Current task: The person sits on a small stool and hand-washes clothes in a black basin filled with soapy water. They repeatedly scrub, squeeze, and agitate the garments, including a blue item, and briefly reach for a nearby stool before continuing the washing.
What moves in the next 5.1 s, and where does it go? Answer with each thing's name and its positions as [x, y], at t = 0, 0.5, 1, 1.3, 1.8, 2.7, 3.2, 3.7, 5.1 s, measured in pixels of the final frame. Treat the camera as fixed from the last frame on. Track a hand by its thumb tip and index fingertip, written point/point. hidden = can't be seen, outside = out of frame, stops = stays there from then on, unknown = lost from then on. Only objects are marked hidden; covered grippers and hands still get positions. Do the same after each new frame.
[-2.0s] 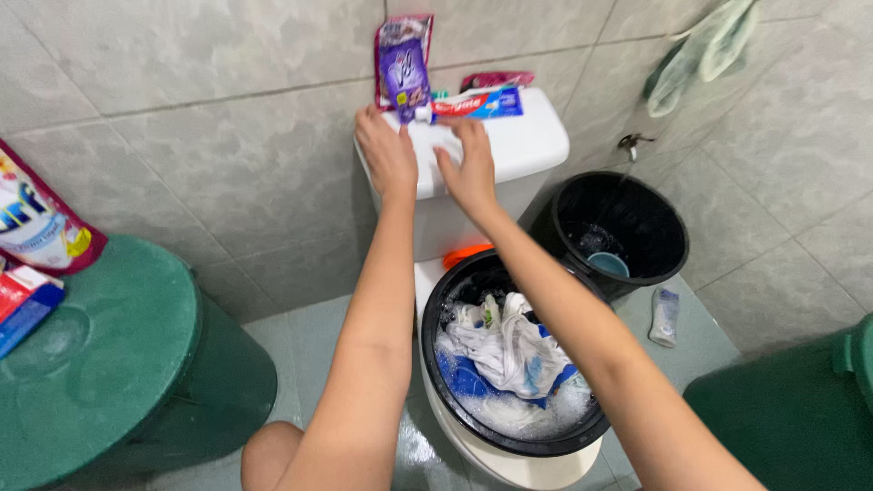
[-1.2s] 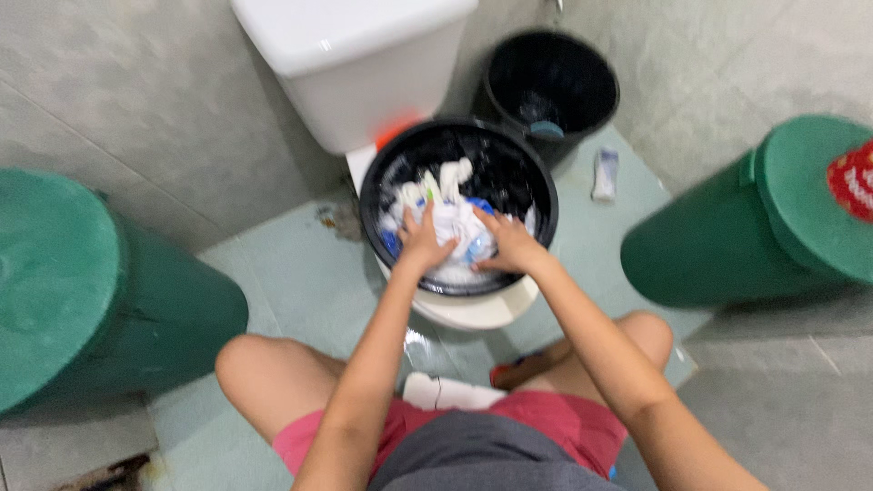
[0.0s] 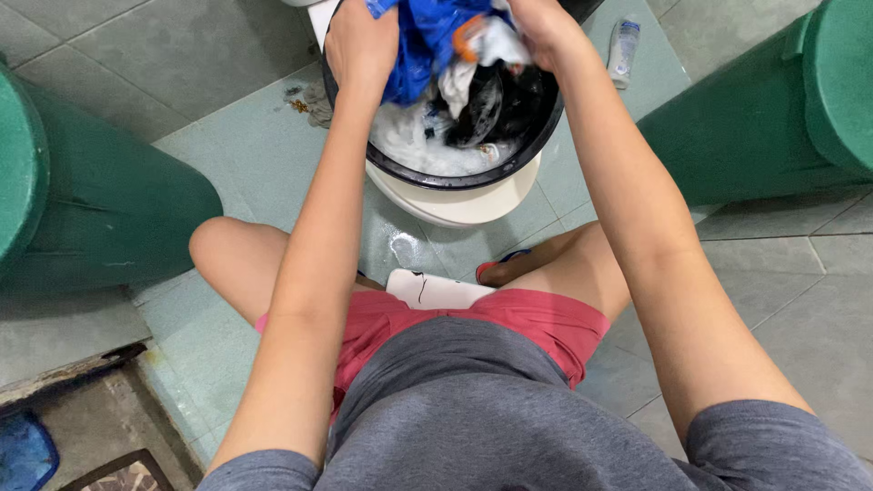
blue garment: [420, 41] [417, 66] [418, 60] [422, 51] [425, 53] [446, 93] [445, 60] [448, 67] [471, 76]
white garment: [488, 44] [404, 22] [395, 28] [403, 25] [388, 68] stops
left hand: [391, 7]/[366, 4] [404, 123]/[395, 92] [421, 116]/[373, 66] [401, 97]/[386, 60] outside [406, 46]/[436, 51] [378, 25]/[410, 20] [437, 14]/[425, 37] outside/[433, 9]
right hand: outside/[483, 17] [434, 120]/[433, 66] [435, 108]/[446, 75] [469, 57]/[470, 58] [446, 44]/[448, 41] [473, 32]/[498, 51] outside outside outside

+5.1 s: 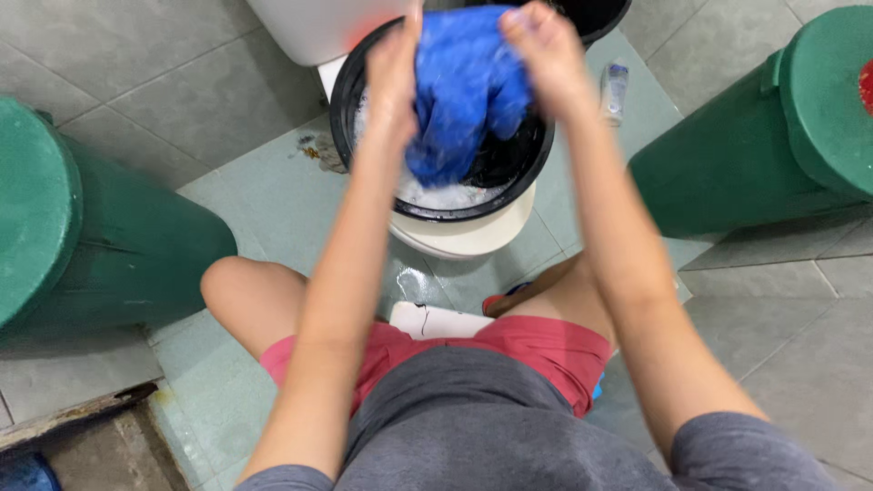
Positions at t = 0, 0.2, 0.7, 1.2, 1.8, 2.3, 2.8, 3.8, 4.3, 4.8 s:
blue garment: [461, 90] [476, 129] [451, 142] [469, 140] [454, 144] [452, 135] [450, 141] [445, 134] [470, 134] [449, 151]
left hand: [412, 16]/[427, 39] [444, 81]/[459, 85] [440, 113]/[448, 113] [429, 112]/[445, 105] [430, 118]/[444, 123] [431, 103]/[436, 99] [438, 118]/[453, 121] [426, 102]/[425, 97] [382, 109]/[425, 85] [435, 116]/[448, 119]
right hand: [501, 16]/[502, 27] [418, 100]/[436, 99] [433, 82]/[434, 81] [414, 125]/[415, 123] [437, 85]/[441, 87] [458, 47]/[476, 81] [430, 76]/[430, 68] [459, 62]/[449, 92] [392, 115]/[405, 99] [406, 76]/[433, 99]

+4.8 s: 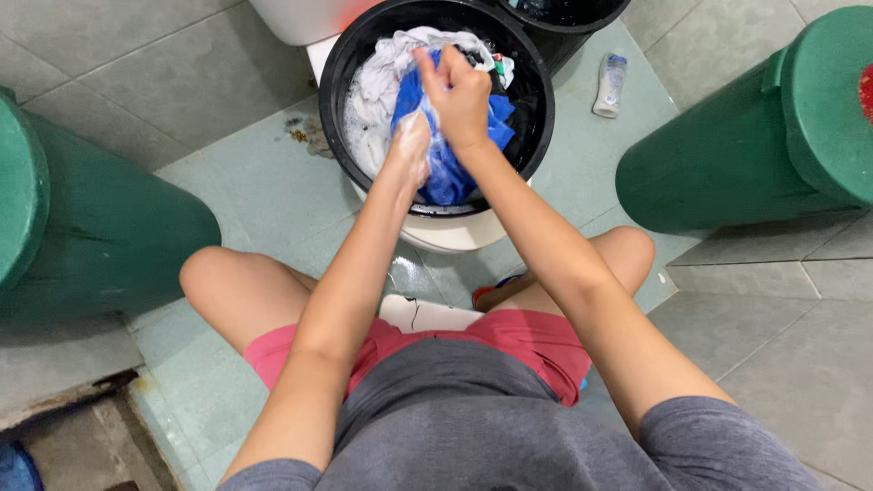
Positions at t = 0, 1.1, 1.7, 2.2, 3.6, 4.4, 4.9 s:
blue garment: [447, 136] [466, 127] [451, 126] [468, 120] [475, 127] [449, 128] [469, 132]
left hand: [433, 97]/[447, 101] [418, 74]/[432, 66] [437, 108]/[442, 101] [414, 98]/[439, 101] [380, 98]/[413, 114] [437, 86]/[437, 70] [435, 81]/[449, 73]
right hand: [405, 55]/[434, 82] [390, 115]/[413, 121] [425, 82]/[433, 92] [405, 112]/[406, 100] [400, 95]/[428, 112] [458, 37]/[447, 55] [396, 93]/[419, 102]

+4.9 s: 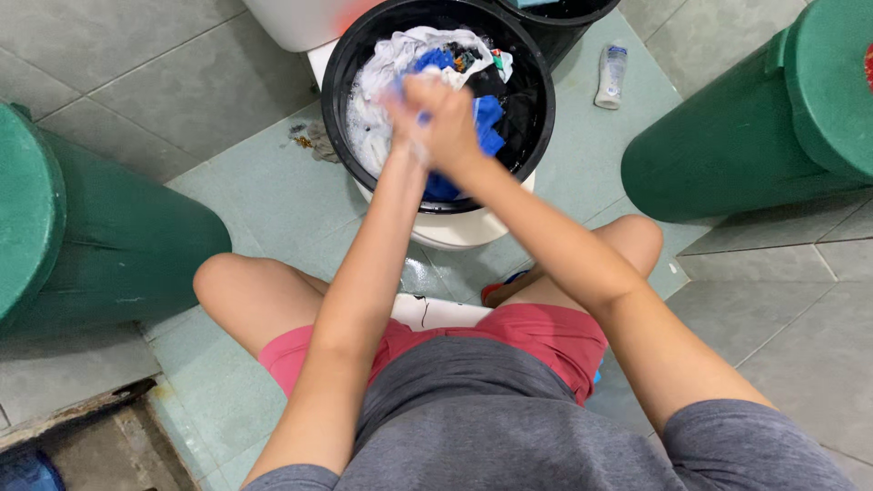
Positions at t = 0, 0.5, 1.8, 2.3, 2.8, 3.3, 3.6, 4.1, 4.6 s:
blue garment: [467, 130] [441, 117] [467, 129] [451, 131] [455, 120] [471, 123] [455, 124] [466, 121] [457, 111]
left hand: [430, 80]/[444, 72] [440, 82]/[455, 86] [421, 91]/[447, 96] [420, 88]/[439, 89] [430, 91]/[424, 104] [410, 96]/[444, 99] [432, 98]/[437, 89] [417, 94]/[435, 88] [391, 82]/[397, 78]
right hand: [392, 94]/[415, 102] [440, 56]/[448, 75] [408, 110]/[406, 100] [423, 101]/[419, 92] [460, 35]/[476, 55] [404, 100]/[398, 99] [410, 58]/[412, 74] [397, 103]/[400, 106] [483, 42]/[484, 40]

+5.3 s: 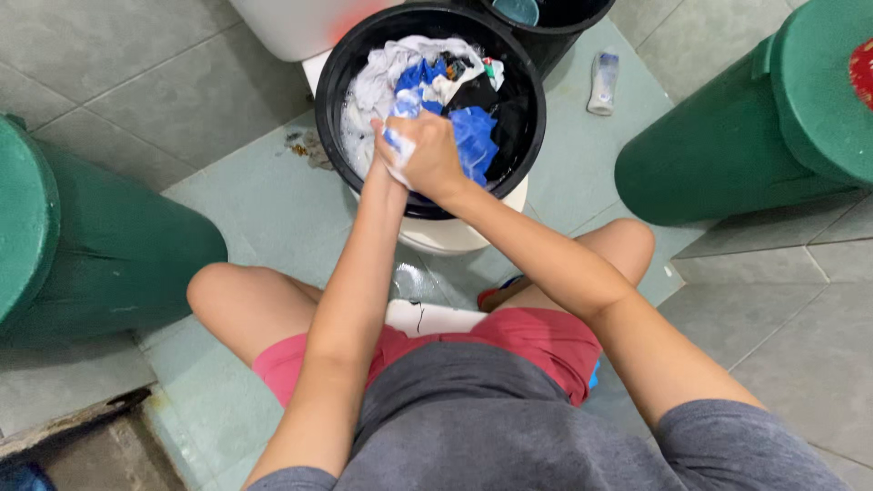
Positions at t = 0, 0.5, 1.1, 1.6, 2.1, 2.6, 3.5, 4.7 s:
blue garment: [461, 136] [443, 131] [452, 132] [460, 138] [440, 138] [428, 158] [432, 148] [432, 156]
left hand: [410, 103]/[428, 100] [420, 70]/[422, 63] [425, 106]/[431, 104] [406, 107]/[425, 112] [426, 98]/[439, 92] [400, 149]/[393, 131] [393, 125]/[381, 115] [412, 171]/[410, 171]
right hand: [387, 124]/[399, 124] [439, 64]/[445, 100] [408, 63]/[416, 70] [389, 114]/[396, 124] [432, 67]/[442, 88] [441, 188]/[422, 150] [447, 149]/[451, 138] [448, 179]/[447, 134]

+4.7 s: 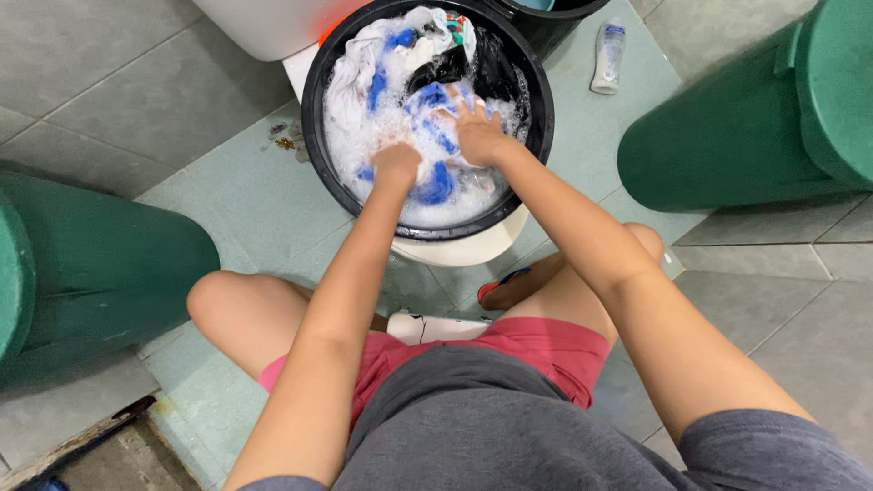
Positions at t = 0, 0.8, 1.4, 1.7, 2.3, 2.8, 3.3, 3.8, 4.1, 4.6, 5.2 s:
blue garment: [430, 143] [439, 23] [425, 86] [456, 102] [455, 93] [441, 94] [453, 103] [445, 90] [443, 102] [437, 77] [460, 97]
left hand: [410, 159]/[408, 160] outside [374, 15]/[382, 34] [411, 54]/[427, 63] [412, 75]/[421, 70] [428, 92]/[439, 93] [435, 65]/[452, 72] [417, 55]/[437, 61] [427, 80]/[435, 106] outside/[392, 28] [413, 73]/[430, 74]
right hand: [447, 166]/[445, 119] outside [441, 20]/[455, 49] [394, 59]/[402, 63] [391, 122]/[395, 124] [421, 84]/[419, 83] [475, 37]/[480, 61] [414, 54]/[412, 70] [444, 60]/[465, 85] [455, 87]/[460, 83] [410, 69]/[423, 84]

